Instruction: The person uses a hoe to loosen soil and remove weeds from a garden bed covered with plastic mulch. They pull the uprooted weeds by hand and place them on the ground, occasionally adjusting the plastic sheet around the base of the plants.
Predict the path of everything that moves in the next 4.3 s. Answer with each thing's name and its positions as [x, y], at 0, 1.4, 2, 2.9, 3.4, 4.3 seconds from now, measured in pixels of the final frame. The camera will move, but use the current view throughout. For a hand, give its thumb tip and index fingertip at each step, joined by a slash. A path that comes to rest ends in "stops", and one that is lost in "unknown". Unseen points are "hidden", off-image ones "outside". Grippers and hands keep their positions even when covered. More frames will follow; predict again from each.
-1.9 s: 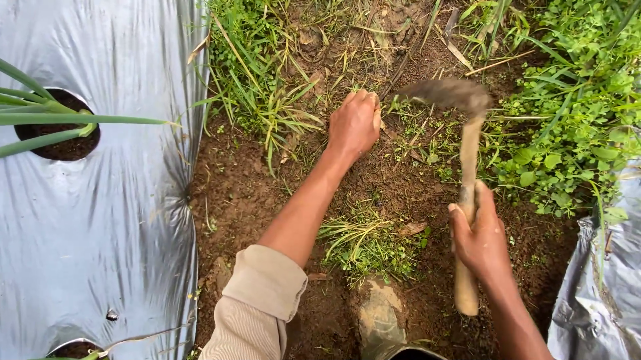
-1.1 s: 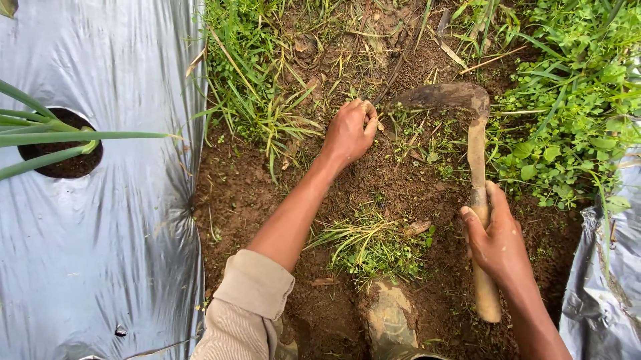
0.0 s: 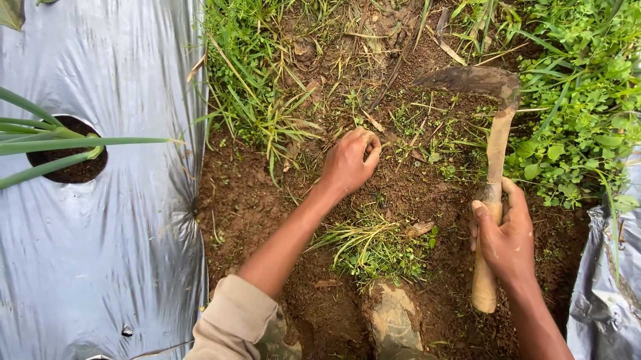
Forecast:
sickle-shaped hand hoe with wooden handle: [495, 162] [538, 153] [491, 172] [496, 157] [483, 184] [469, 226]
left hand: [377, 149]/[376, 151] [391, 113]/[394, 110] [388, 112]/[391, 115] [377, 119]/[379, 113] [374, 130]/[375, 126] [365, 242]/[360, 229]
right hand: [478, 206]/[491, 178] [507, 188]/[528, 175] [480, 205]/[486, 189] [476, 190]/[486, 167] [475, 213]/[476, 202] [469, 258]/[464, 241]

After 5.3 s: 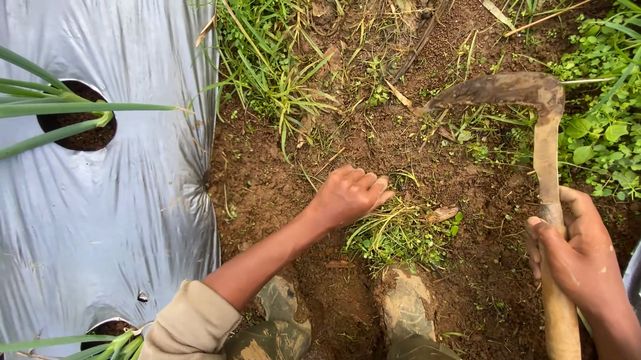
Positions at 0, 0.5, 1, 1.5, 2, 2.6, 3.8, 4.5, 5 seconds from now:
sickle-shaped hand hoe with wooden handle: [548, 185] [537, 177] [555, 181] [521, 126] [484, 127] [488, 94] [474, 100] [455, 108] [483, 108]
thin brown twig: [420, 45] [420, 45] [420, 45] [420, 45] [420, 45] [431, 66] [410, 97] stops
left hand: [392, 194]/[384, 179] [378, 97]/[381, 88] [372, 90]/[373, 86] [355, 80]/[352, 75] [389, 83]/[384, 57] [392, 103]/[387, 86] [380, 127]/[374, 96] [381, 136]/[376, 105] [385, 138]/[378, 113]
right hand: [533, 222]/[539, 200] [519, 220]/[525, 194] [535, 221]/[546, 197] [507, 167]/[513, 146] [472, 159]/[481, 138] [470, 127]/[475, 109] [465, 132]/[469, 119] [451, 141]/[452, 125] [473, 144]/[478, 132]

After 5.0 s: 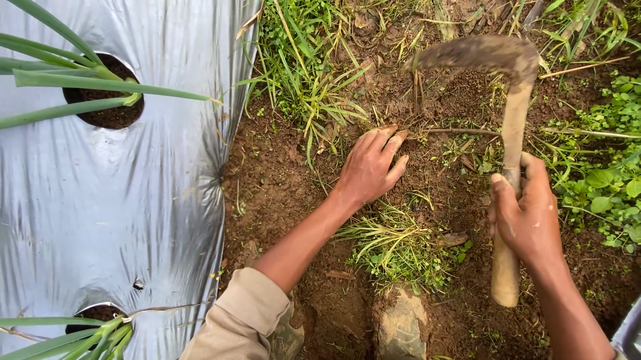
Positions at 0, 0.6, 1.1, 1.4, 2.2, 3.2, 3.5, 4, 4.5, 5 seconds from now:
sickle-shaped hand hoe with wooden handle: [513, 145] [498, 150] [486, 152] [486, 144] [499, 165] [497, 254] [529, 230] [513, 215] [516, 270] [582, 213]
thin brown twig: [459, 131] [459, 131] [459, 131] [459, 131] [459, 131] [459, 131] [459, 131] [459, 131] [458, 207] [461, 207]
left hand: [407, 157]/[404, 132] [378, 111]/[376, 109] [361, 110]/[376, 103] [362, 111]/[376, 106] [394, 146]/[391, 139] [418, 246]/[419, 209] [416, 243]/[411, 213] [419, 224]/[416, 208] [421, 244]/[423, 211] [421, 161]/[409, 151]
right hand: [498, 179]/[504, 167] [485, 182]/[491, 165] [482, 184]/[483, 167] [474, 181]/[477, 174] [491, 196]/[493, 181] [498, 293]/[504, 266] [524, 270]/[523, 250] [502, 247]/[510, 231] [512, 309]/[520, 285] [564, 254]/[574, 231]

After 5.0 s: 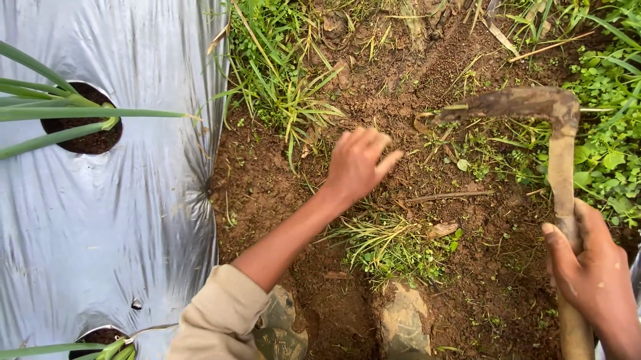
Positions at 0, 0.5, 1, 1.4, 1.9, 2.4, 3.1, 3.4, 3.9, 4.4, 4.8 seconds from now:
sickle-shaped hand hoe with wooden handle: [562, 190] [495, 152] [497, 149] [492, 151] [483, 145] [476, 142] [500, 152] [501, 165] [501, 168] [491, 171] [475, 148]
left hand: [401, 155]/[389, 146] [374, 132]/[367, 125] [368, 129]/[366, 116] [356, 117]/[355, 116] [367, 108]/[359, 97] [351, 105]/[353, 98] [400, 186]/[395, 185] [396, 208]/[392, 204] [404, 196]/[391, 186] [352, 140]/[335, 123] [345, 136]/[342, 128]
right hand: [549, 232]/[556, 208] [488, 190]/[493, 171] [487, 185]/[493, 164] [483, 191]/[489, 168] [474, 183]/[479, 160] [470, 181]/[473, 156] [489, 191]/[495, 161] [490, 199]/[493, 175] [491, 203]/[495, 174] [483, 207]/[487, 178] [465, 185]/[470, 160]

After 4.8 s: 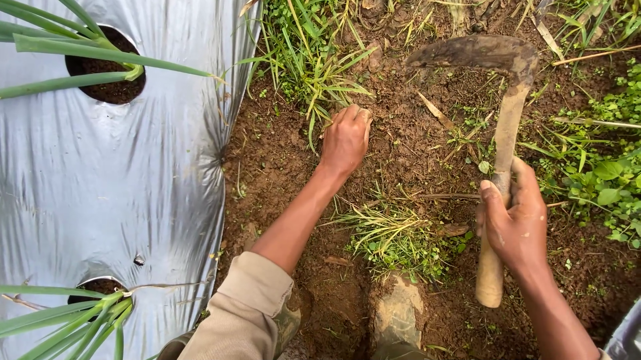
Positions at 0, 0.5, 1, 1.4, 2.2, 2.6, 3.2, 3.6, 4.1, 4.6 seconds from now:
sickle-shaped hand hoe with wooden handle: [504, 148] [474, 165] [503, 236] [517, 233] [445, 142] [447, 150] [458, 131] [475, 118] [494, 181] [504, 171]
left hand: [366, 121]/[364, 113] [371, 131]/[369, 125] [405, 201]/[410, 179] [416, 233]/[410, 199] [413, 232]/[407, 202] [414, 229]/[409, 200] [413, 229]/[409, 201] [414, 228]/[408, 203] [413, 228]/[409, 182] [407, 229]/[404, 190]
right hand: [487, 185]/[496, 160] [470, 191]/[470, 189] [507, 282]/[513, 249] [521, 278]/[531, 243] [449, 174]/[446, 165] [455, 180]/[453, 155] [460, 162]/[458, 149] [471, 149]/[468, 139] [519, 221]/[518, 183] [523, 216]/[520, 180]

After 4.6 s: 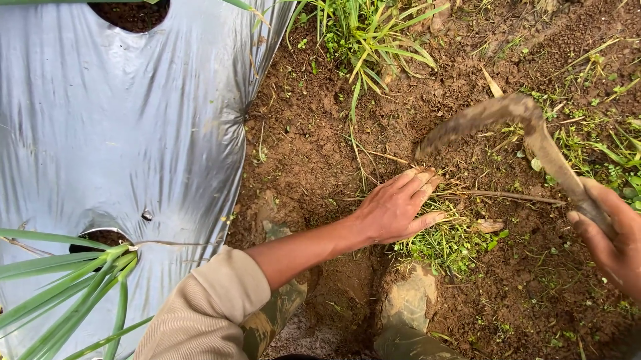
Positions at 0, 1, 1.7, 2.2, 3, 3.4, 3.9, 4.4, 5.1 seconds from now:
sickle-shaped hand hoe with wooden handle: [559, 170] [533, 158] [545, 138] [526, 165] outside outside [634, 162] outside [630, 144]
left hand: [441, 219]/[441, 176] [441, 216]/[439, 180] [443, 222]/[440, 180] [438, 213]/[440, 167] [452, 225]/[431, 185] [505, 188]/[469, 167] [362, 183]/[341, 173] [378, 153]/[379, 143] [379, 62]/[391, 24]
right hand: [570, 221]/[576, 182] [549, 203]/[555, 163] [545, 185]/[547, 156] [550, 208]/[553, 168] outside outside [602, 224]/[622, 185] outside [579, 209]/[624, 175]

